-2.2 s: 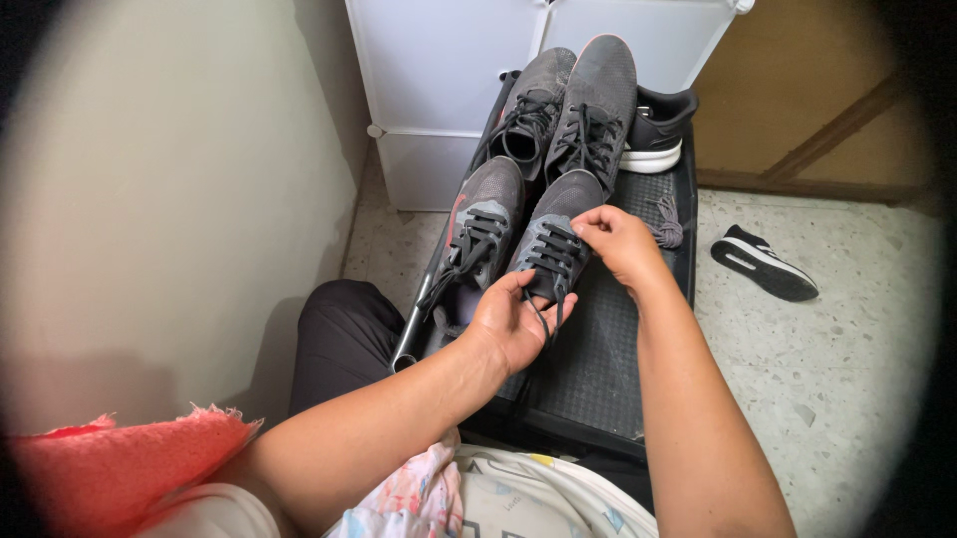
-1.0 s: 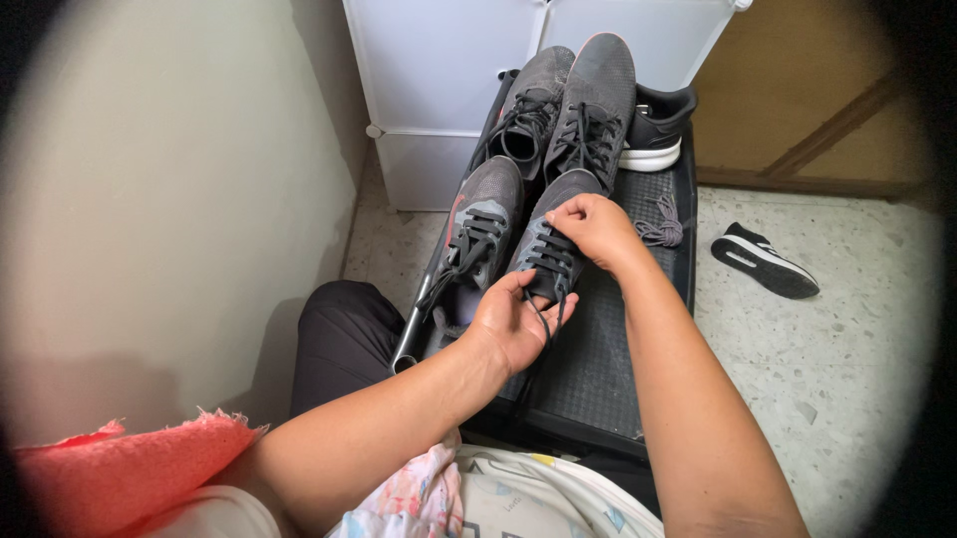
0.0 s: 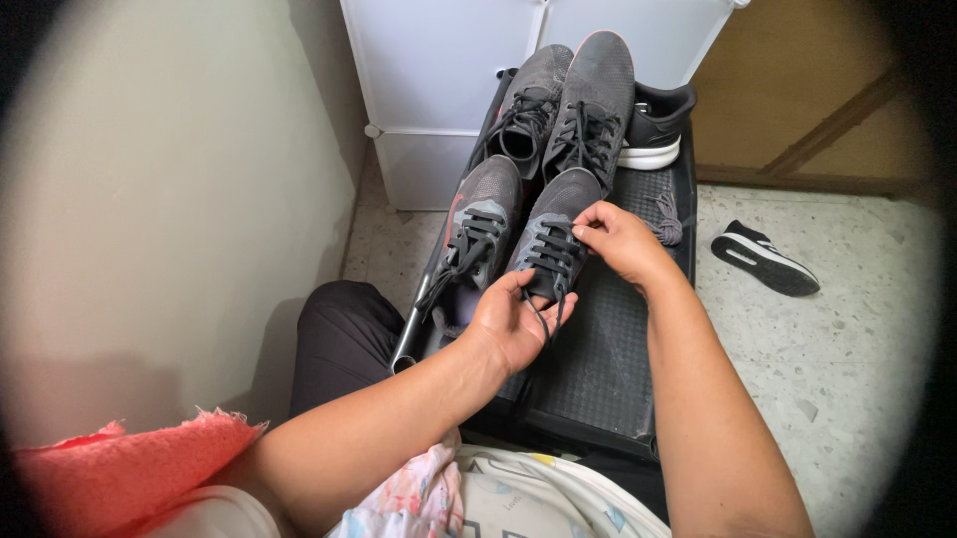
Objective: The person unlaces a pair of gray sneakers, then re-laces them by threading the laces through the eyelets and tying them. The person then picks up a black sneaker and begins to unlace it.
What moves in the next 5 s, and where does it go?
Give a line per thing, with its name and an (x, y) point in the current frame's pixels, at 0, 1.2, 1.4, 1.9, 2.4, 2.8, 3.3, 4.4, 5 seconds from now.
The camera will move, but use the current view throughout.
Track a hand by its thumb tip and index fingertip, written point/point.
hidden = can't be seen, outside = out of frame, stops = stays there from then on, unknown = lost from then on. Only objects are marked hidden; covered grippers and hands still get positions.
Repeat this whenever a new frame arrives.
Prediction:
black shoelace: (553, 260) (553, 261) (552, 260) (552, 258) (552, 259) (550, 263) (548, 274) (548, 278) (552, 288)
left hand: (529, 272)/(544, 271) (530, 272)/(545, 272) (530, 271)/(545, 270) (529, 272)/(545, 272) (531, 273)/(546, 272) (527, 273)/(544, 274) (525, 274)/(543, 274) (524, 277)/(542, 276) (537, 290)/(548, 302)
right hand: (577, 232)/(576, 231) (581, 227)/(576, 236) (579, 233)/(576, 236) (574, 219)/(576, 224) (573, 220)/(573, 226) (588, 239)/(588, 242) (559, 296)/(570, 302) (566, 297)/(569, 311) (575, 290)/(578, 298)

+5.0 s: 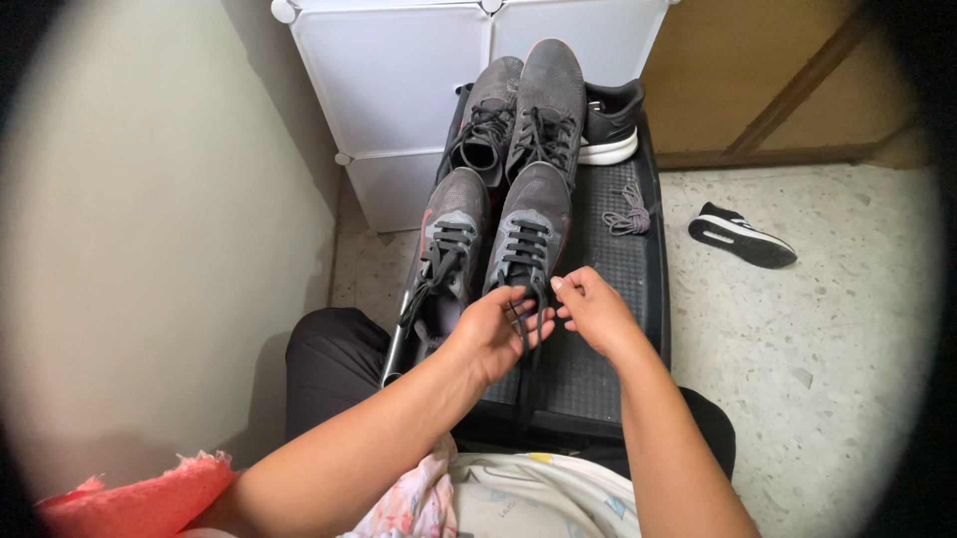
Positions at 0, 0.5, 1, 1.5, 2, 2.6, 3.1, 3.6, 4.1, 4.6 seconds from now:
black shoelace: (529, 281) (541, 304) (569, 234) (588, 269) (517, 283) (518, 259) (518, 259) (510, 262) stops
left hand: (519, 286)/(532, 297) (557, 271)/(578, 278) (570, 150)/(603, 153) (598, 285)/(580, 318) (510, 289)/(521, 292) (505, 282)/(517, 279) (503, 285)/(518, 283) (497, 292)/(495, 284) (488, 267)/(491, 262) (490, 267)/(482, 265)
right hand: (557, 282)/(561, 290) (596, 251)/(560, 271) (585, 233)/(539, 243) (557, 267)/(542, 230) (551, 304)/(538, 299) (537, 282)/(539, 269) (518, 274)/(517, 265) (512, 272)/(516, 268) stops

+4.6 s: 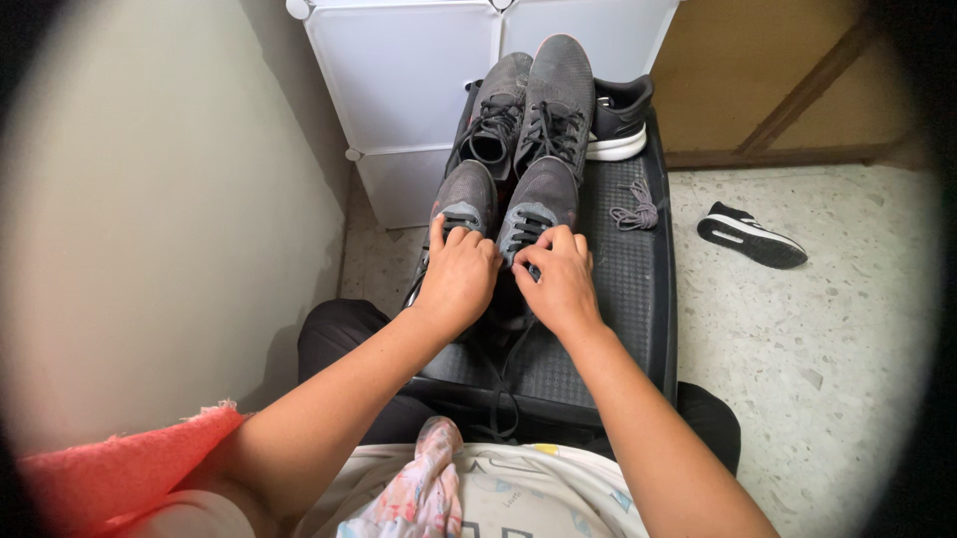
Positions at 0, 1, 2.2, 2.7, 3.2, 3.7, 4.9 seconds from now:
left hand: (498, 259)/(490, 256) (499, 261)/(492, 256) (511, 275)/(524, 271) (521, 285)/(520, 279) (503, 285)/(500, 267) (508, 273)/(495, 276) (525, 270)/(532, 220)
right hand: (516, 271)/(520, 266) (518, 267)/(520, 263) (543, 283)/(559, 260) (533, 295)/(532, 255) (541, 285)/(537, 263) (541, 281)/(540, 264) (542, 283)/(559, 239)

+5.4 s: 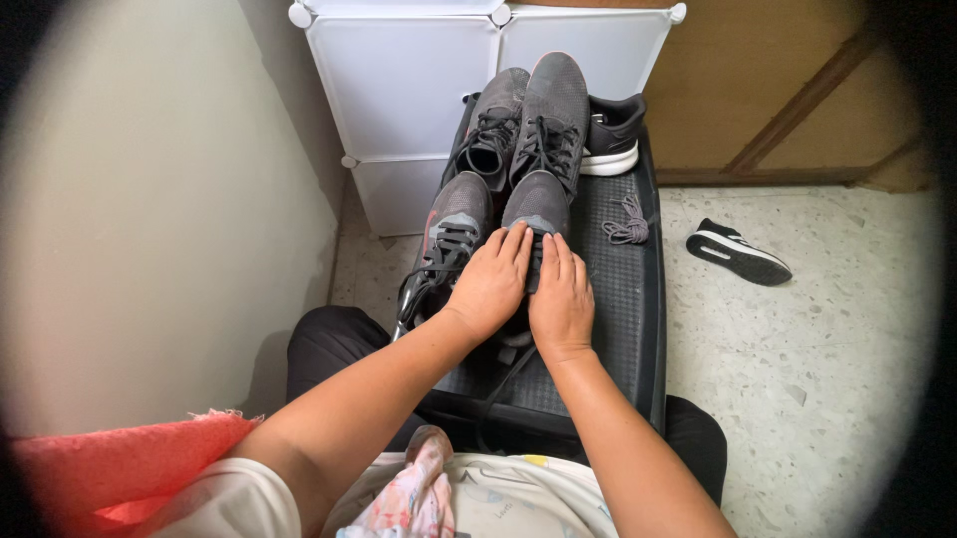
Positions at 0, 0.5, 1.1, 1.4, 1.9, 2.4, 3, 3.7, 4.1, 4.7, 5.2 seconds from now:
black shoelace: (535, 260) (535, 260) (535, 260) (525, 273) (525, 280) (533, 277) (540, 271) (559, 239) (566, 241) (535, 243) (530, 250)
left hand: (520, 271)/(527, 226) (514, 284)/(509, 222) (509, 294)/(496, 239) (511, 292)/(489, 275) (515, 295)/(486, 291) (518, 242)/(525, 258) (537, 226)/(541, 230) (572, 219)/(572, 225) (574, 206)/(581, 215) (516, 209)/(517, 227) (559, 247)/(556, 263)
right hand: (541, 279)/(550, 235) (539, 290)/(557, 239) (532, 296)/(563, 280) (537, 297)/(556, 303) (561, 282)/(547, 294) (574, 266)/(555, 274) (579, 246)/(562, 239) (594, 199)/(582, 199) (549, 240)/(550, 215) (552, 215)/(541, 212) (545, 231)/(531, 234)

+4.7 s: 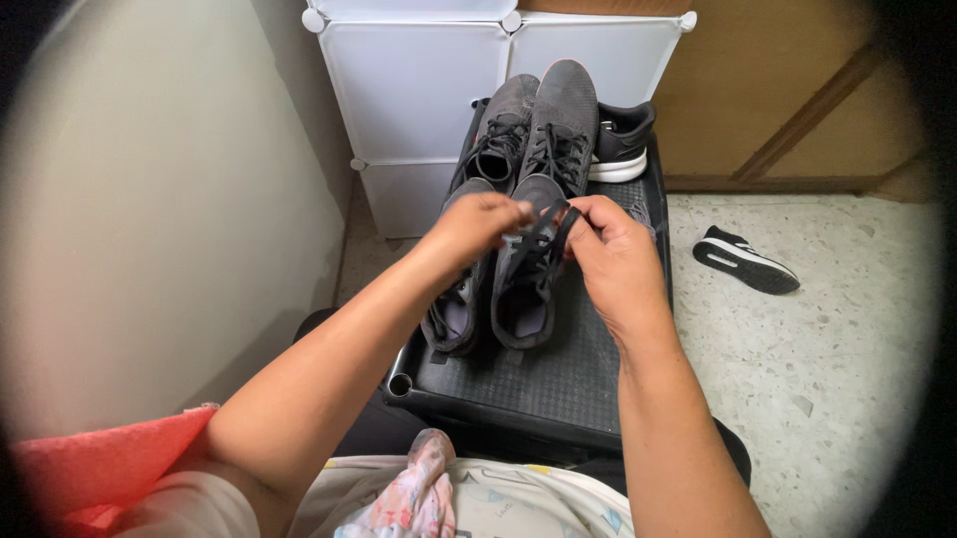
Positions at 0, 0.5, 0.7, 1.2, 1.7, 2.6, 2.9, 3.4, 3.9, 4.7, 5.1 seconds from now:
black shoelace: (549, 236) (541, 245) (549, 256) (568, 253) (564, 236) (534, 256) (534, 255) (546, 245) stops
left hand: (524, 209)/(526, 226) (568, 247)/(564, 262) (555, 245)/(561, 253) (540, 253)/(552, 263) (548, 257)/(551, 268) (544, 236)/(534, 249) (543, 231)/(531, 247) (544, 230)/(530, 244) (543, 226)/(532, 241) (535, 232)/(533, 241) (493, 241)/(486, 247)
right hand: (562, 214)/(551, 210) (555, 229)/(541, 232) (560, 234)/(542, 229) (601, 212)/(576, 213) (642, 158)/(626, 148) (543, 268)/(531, 259) (546, 259)/(544, 254) (601, 228)/(594, 245) (592, 241)/(597, 236) (578, 246)/(578, 245) (606, 257)/(608, 257)

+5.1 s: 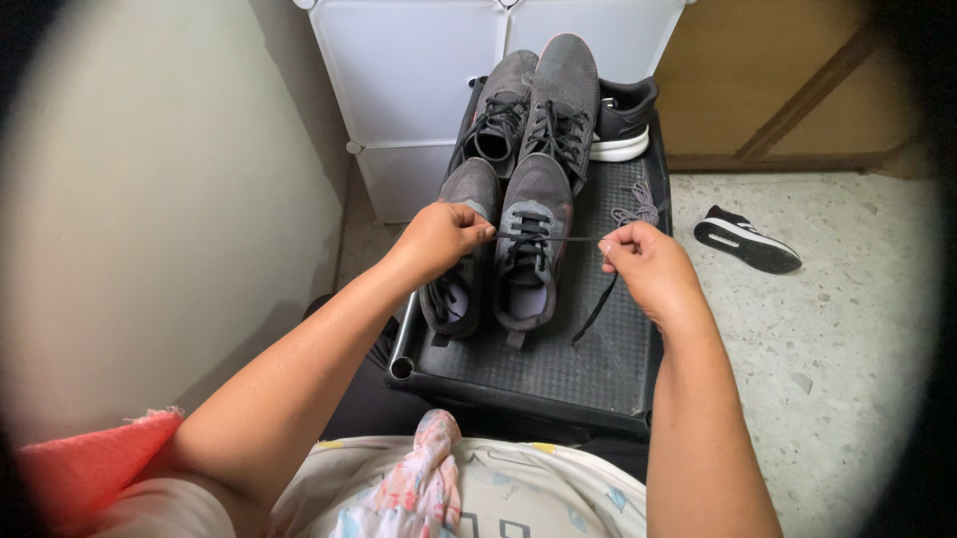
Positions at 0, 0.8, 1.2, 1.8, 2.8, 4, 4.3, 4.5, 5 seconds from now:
black shoelace: (537, 238) (530, 252) (525, 255) (525, 248) (528, 244) (537, 231) (535, 228) (535, 232) (538, 238)
left hand: (488, 231)/(481, 237) (457, 230)/(448, 233) (452, 236)/(448, 231) (502, 259)/(494, 248) (500, 223)/(507, 235) (528, 213)/(534, 210) (526, 212)/(533, 209) (526, 220)/(533, 210) (531, 245)/(525, 214)
right hand: (602, 246)/(604, 246) (635, 264)/(638, 269) (614, 277)/(622, 271) (538, 278)/(550, 269) (562, 240)/(551, 251) (566, 215)/(556, 203) (566, 211)/(556, 201) (557, 223)/(548, 210) (549, 232)/(562, 220)

